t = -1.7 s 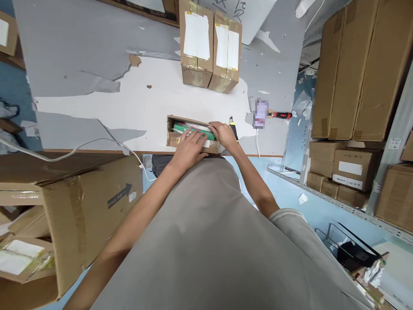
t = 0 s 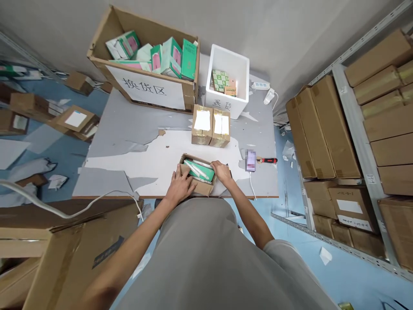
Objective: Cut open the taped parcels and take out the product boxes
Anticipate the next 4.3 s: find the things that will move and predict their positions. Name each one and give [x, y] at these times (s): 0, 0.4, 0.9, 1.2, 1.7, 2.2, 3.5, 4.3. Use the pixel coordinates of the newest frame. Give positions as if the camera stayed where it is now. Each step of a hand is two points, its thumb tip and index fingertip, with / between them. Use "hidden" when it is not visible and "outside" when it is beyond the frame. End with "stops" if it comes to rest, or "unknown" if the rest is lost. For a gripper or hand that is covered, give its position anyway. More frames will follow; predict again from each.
open brown cardboard carton: [197, 176] [202, 187] [203, 183] [204, 180] stops
green and white product box: [199, 171] [203, 174] [198, 175] [199, 174] [199, 175] [202, 174] [211, 159] [200, 154]
left hand: [195, 184]/[194, 182] [196, 184]/[195, 179] [191, 184]/[183, 172] [195, 181]/[193, 172] [200, 182]/[202, 176] [197, 180]/[197, 169] [199, 157]/[209, 156] [201, 154]/[193, 153]
right hand: [211, 166]/[211, 165] [215, 164]/[214, 163] [203, 173]/[199, 171] [208, 172]/[204, 171] [209, 177]/[204, 172] [210, 178]/[206, 173] [222, 166]/[218, 161] [199, 182]/[210, 161]

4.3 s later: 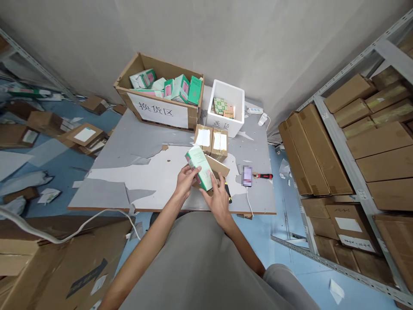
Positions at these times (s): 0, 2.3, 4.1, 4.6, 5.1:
open brown cardboard carton: [214, 172] [214, 172] outside outside [201, 292]
green and white product box: [200, 167] [171, 76] stops
left hand: [201, 166]/[194, 165] [141, 122]/[143, 125] [210, 277]/[202, 273] outside unknown
right hand: [197, 193]/[209, 173] [188, 148]/[190, 145] unknown

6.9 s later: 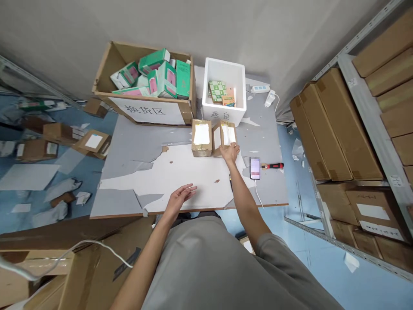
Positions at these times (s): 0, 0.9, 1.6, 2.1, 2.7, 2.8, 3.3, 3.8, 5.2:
taped brown parcel with white labels: [225, 138] [183, 192] [188, 190] [188, 192] [185, 185] [185, 186] [188, 188] [198, 187] [174, 192]
right hand: [221, 147]/[229, 144] [199, 205]/[194, 191] [204, 197]/[207, 192] [209, 196]/[208, 195] [205, 185]/[206, 188] [205, 186]/[206, 189] [208, 187]/[210, 190] [224, 185]/[223, 188] [184, 192]/[185, 195]

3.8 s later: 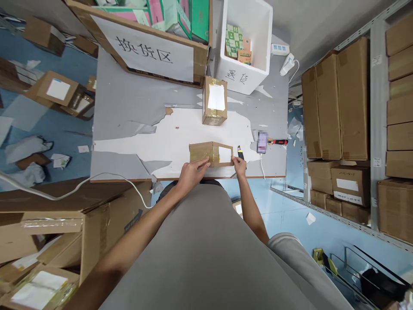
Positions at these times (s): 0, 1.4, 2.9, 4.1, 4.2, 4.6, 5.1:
taped brown parcel with white labels: [211, 155] [185, 158] [194, 159] [198, 156] stops
taped brown parcel with white labels: [215, 102] [215, 102] [211, 102] [232, 104] stops
black and yellow utility knife: [241, 155] [241, 155] hidden [233, 162] [229, 159] [194, 156] [186, 158]
left hand: [208, 164]/[210, 160] [158, 161]/[161, 164] [216, 120]/[204, 106] [184, 157]/[181, 149] [181, 160]/[180, 153] [183, 160]/[184, 152] [184, 161]/[186, 152]
right hand: [232, 155]/[230, 159] [196, 159]/[196, 162] [211, 111]/[215, 109] [231, 162]/[232, 157] [227, 159]/[227, 155] [198, 157]/[197, 154] [190, 159]/[194, 156]

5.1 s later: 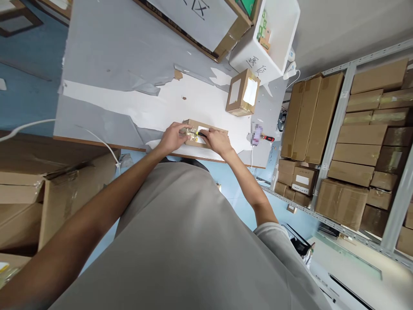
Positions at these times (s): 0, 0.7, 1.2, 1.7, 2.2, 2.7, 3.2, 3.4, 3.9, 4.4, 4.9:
taped brown parcel with white labels: [206, 135] [205, 136] [201, 135] [195, 134] [213, 140] [218, 141] [219, 140] [218, 141] [218, 142] [218, 140] [218, 137]
black and yellow utility knife: [203, 134] [236, 143] [235, 146] [235, 143] [238, 142] [226, 147] [217, 147] [216, 150] [218, 153] [247, 148] [249, 147]
left hand: [189, 137]/[192, 128] [187, 135]/[188, 127] [183, 134]/[181, 126] [168, 131]/[165, 123] [199, 134]/[196, 131] [211, 132]/[206, 130] [211, 132]/[206, 132] [209, 134]/[206, 133] [207, 134]/[205, 133] [207, 129]/[205, 128] [230, 145]/[232, 140]
right hand: [201, 136]/[201, 134] [233, 142]/[231, 143] [225, 144]/[222, 142] [223, 136]/[217, 140] [230, 141]/[228, 133] [217, 149]/[213, 141] [212, 149]/[210, 143] [213, 154]/[210, 150] [210, 157]/[207, 156] [235, 152]/[233, 143] [234, 151]/[231, 141]

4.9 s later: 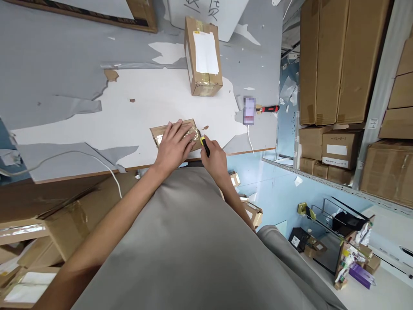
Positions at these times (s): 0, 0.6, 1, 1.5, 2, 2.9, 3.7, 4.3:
taped brown parcel with white labels: [176, 138] [176, 137] [177, 140] [175, 139] [147, 145] [178, 141] stops
black and yellow utility knife: [204, 144] [202, 142] [203, 150] [203, 149] [199, 139] [180, 143] [180, 142] [224, 139]
left hand: [195, 142]/[200, 134] [195, 140]/[199, 132] [195, 143]/[199, 136] [193, 143]/[197, 136] [150, 159]/[140, 144] [158, 150]/[157, 139] [157, 148]/[155, 137] [158, 145]/[156, 137]
right hand: [205, 147]/[201, 135] [203, 148]/[203, 138] [204, 155]/[204, 148] [204, 156]/[203, 154] [194, 132]/[193, 135] [182, 145]/[176, 136] [171, 145]/[166, 143] [220, 144]/[210, 140]

